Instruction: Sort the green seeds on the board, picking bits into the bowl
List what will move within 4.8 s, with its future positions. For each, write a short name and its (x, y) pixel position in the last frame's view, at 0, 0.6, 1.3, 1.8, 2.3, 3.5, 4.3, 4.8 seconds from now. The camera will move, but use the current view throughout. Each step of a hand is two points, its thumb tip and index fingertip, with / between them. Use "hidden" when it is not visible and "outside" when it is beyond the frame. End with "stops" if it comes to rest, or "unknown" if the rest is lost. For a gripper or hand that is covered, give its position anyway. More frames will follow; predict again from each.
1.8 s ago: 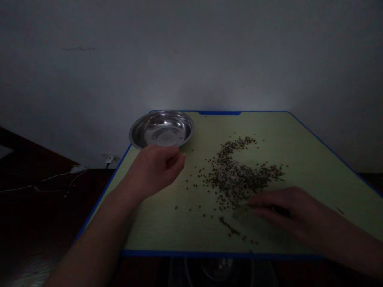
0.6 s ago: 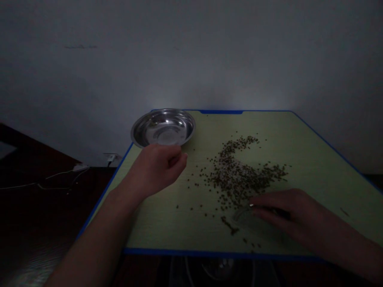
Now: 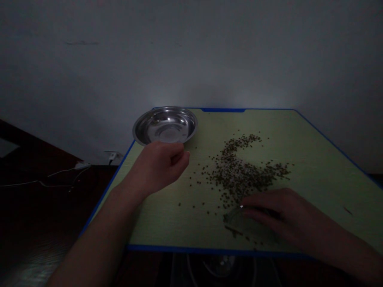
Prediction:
clear plastic scraper: (250, 226) (241, 240) (285, 211) (255, 223) (250, 214) (239, 241) (255, 211) (255, 205)
right hand: (246, 211)/(238, 216) (236, 228)/(226, 226) (279, 201)/(268, 198) (252, 210)/(243, 212) (252, 203)/(243, 206) (239, 227)/(235, 237) (254, 203)/(243, 202) (250, 195)/(242, 196)

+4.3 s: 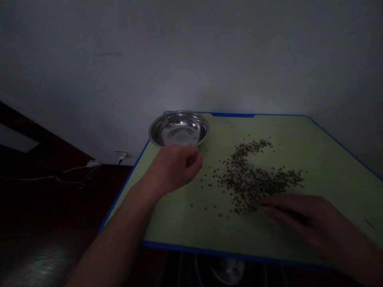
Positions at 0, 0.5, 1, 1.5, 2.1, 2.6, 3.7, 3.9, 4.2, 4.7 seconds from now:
clear plastic scraper: (267, 215) (268, 209) (268, 216) (268, 213) (183, 217) (177, 219) (256, 185) (275, 177) (284, 171) (292, 168)
pile of green seeds: (252, 179) (251, 179) (251, 180) (251, 180) (258, 163) (258, 163) (248, 179) (255, 180) stops
left hand: (198, 158)/(184, 168) (198, 157)/(184, 168) (198, 158)/(184, 168) (198, 158)/(184, 168) (193, 150)/(178, 164) (190, 146)/(175, 161) (182, 142)/(169, 155) (173, 149)/(156, 161) (149, 144)/(149, 156) (184, 145)/(165, 143)
right hand: (267, 208)/(254, 206) (263, 199)/(254, 200) (267, 208)/(257, 207) (267, 205)/(257, 202) (194, 202)/(196, 211) (181, 211)/(180, 217) (253, 172)/(249, 175) (274, 164)/(268, 168) (285, 160)/(277, 164) (296, 159)/(285, 161)

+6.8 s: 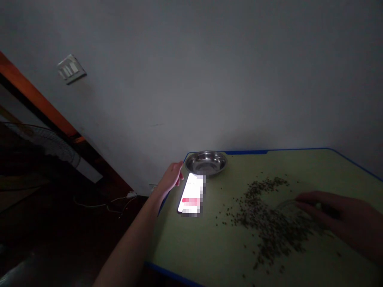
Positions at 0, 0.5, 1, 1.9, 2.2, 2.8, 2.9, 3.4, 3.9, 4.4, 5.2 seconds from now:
clear plastic scraper: (295, 214) (298, 213) (308, 198) (302, 280) (261, 279) (278, 232) (286, 226) (245, 198) (214, 199) (211, 202) (209, 203)
pile of green seeds: (269, 222) (269, 222) (269, 222) (269, 222) (269, 222) (259, 207) (262, 206) (269, 203) stops
left hand: (182, 162)/(185, 171) (183, 171)/(185, 170) (191, 168)/(190, 171) (226, 192)/(221, 204) (224, 189)/(218, 201) (221, 186)/(215, 198) (220, 185)/(214, 197) (205, 173)/(204, 185) (201, 171)/(200, 182) stops
right hand: (301, 205)/(296, 204) (298, 202)/(295, 203) (306, 188)/(303, 189) (301, 272)/(296, 282) (268, 276)/(264, 282) (277, 221)/(274, 226) (282, 214)/(280, 218) (240, 190)/(238, 188) (214, 191)/(212, 191) (214, 193)/(212, 193) (211, 193)/(209, 194)

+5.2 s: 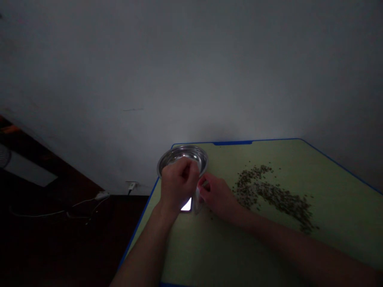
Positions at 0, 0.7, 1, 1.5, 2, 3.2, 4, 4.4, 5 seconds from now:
clear plastic scraper: (198, 199) (227, 194) (205, 206) (239, 197) (218, 183) (234, 167) (318, 212) (284, 199) (258, 172)
pile of green seeds: (267, 194) (264, 197) (271, 194) (260, 195) (272, 187) (260, 188) (264, 188) (259, 187) (248, 188)
left hand: (194, 163)/(192, 177) (195, 163)/(193, 177) (194, 163)/(192, 177) (195, 163)/(192, 178) (195, 163)/(193, 178) (197, 166)/(194, 180) (201, 166)/(196, 180) (204, 167)/(199, 181) (204, 169)/(198, 183)
right hand: (200, 187)/(198, 189) (230, 182)/(228, 184) (208, 202)/(205, 201) (239, 183)/(236, 185) (215, 175)/(216, 171) (231, 166)/(229, 162) (332, 217)/(316, 218) (290, 198)/(285, 207) (255, 167)/(254, 168)

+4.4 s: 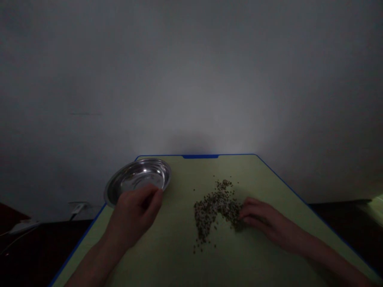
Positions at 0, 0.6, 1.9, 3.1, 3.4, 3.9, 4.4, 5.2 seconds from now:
clear plastic scraper: (240, 218) (221, 190) (211, 199) (205, 185) (252, 191) (240, 198) (228, 189) (251, 186)
pile of green seeds: (218, 208) (209, 209) (202, 196) (204, 185) (220, 189) (219, 189) (215, 189) (218, 191)
left hand: (161, 192)/(154, 208) (161, 194)/(153, 210) (163, 195)/(154, 211) (160, 194)/(153, 209) (161, 194)/(155, 208) (164, 196)/(157, 212) (164, 199)/(156, 218) (169, 200)/(162, 216)
right hand: (244, 217)/(241, 226) (218, 185)/(218, 186) (216, 188)/(211, 189) (203, 180)/(204, 175) (251, 187)/(248, 192) (239, 198)/(238, 203) (226, 183)/(224, 187) (246, 178)/(246, 176)

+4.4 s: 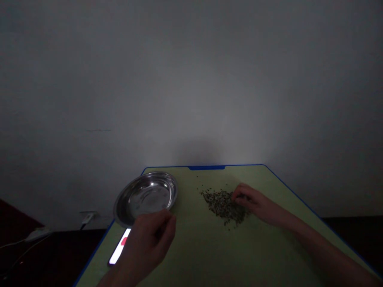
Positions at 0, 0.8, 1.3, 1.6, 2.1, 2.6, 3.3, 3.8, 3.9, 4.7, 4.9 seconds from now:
clear plastic scraper: (238, 205) (262, 200) (255, 230) (250, 243) (287, 178) (264, 191) (284, 284) outside outside outside outside
pile of green seeds: (224, 205) (227, 204) (228, 208) (226, 215) stops
left hand: (173, 218)/(165, 239) (178, 219)/(170, 236) (182, 220)/(173, 236) (182, 221)/(173, 237) (182, 220)/(171, 237) (182, 222)/(173, 239) (183, 222)/(175, 237) (185, 223)/(177, 237) (185, 222)/(177, 237) (186, 224)/(180, 238) (187, 224)/(180, 239)
right hand: (235, 198)/(233, 202) (256, 191)/(256, 189) (242, 218)/(245, 223) (241, 230)/(239, 234) (278, 171)/(279, 170) (259, 184)/(262, 186) (268, 257)/(275, 272) (253, 263)/(262, 280) (253, 265)/(264, 283) outside outside

